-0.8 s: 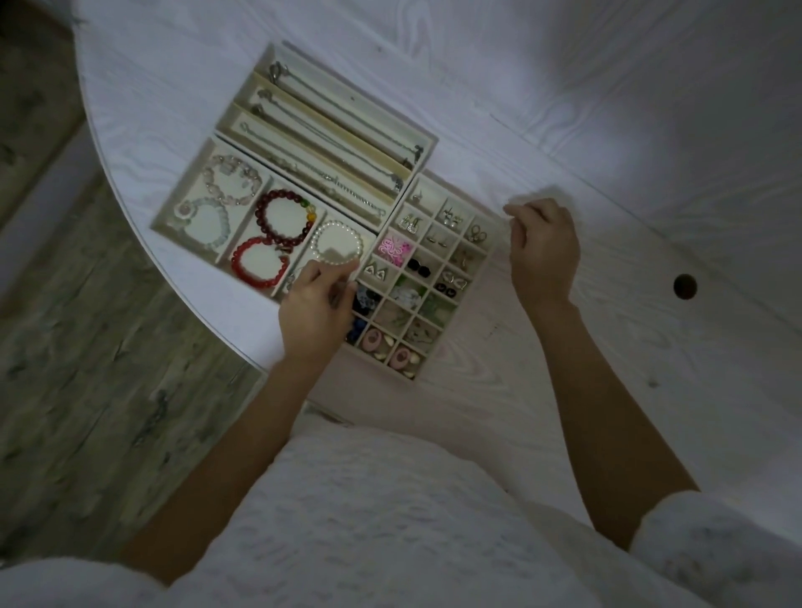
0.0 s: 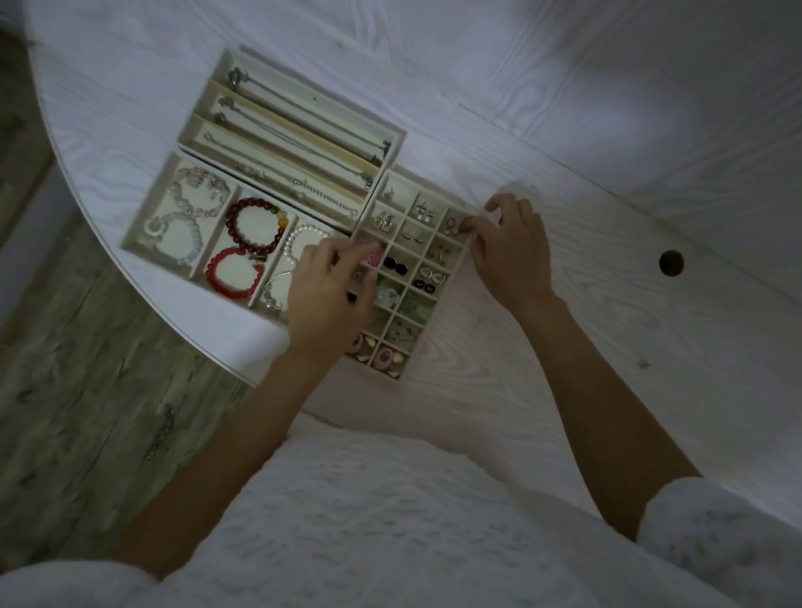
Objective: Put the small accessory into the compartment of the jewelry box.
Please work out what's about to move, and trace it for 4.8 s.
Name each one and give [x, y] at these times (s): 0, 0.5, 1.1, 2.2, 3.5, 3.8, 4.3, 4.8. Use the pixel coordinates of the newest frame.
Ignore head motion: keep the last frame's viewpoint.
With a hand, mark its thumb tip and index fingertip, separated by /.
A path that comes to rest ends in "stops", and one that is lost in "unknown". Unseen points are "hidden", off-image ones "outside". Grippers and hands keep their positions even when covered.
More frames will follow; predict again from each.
tiny silver earring: [477, 318] [477, 318] [477, 318] [514, 317] [412, 188] [400, 195] [399, 197] hidden
left hand: [368, 264]/[368, 241] [456, 284]/[433, 225] [456, 284]/[433, 225] [454, 287]/[436, 238] [341, 258]/[338, 235] stops
right hand: [486, 234]/[475, 227] [475, 234]/[464, 238] [487, 236]/[471, 230] [519, 333]/[514, 322] [422, 193]/[407, 185] [406, 193]/[405, 192] [409, 188]/[411, 192] [411, 191]/[413, 198]

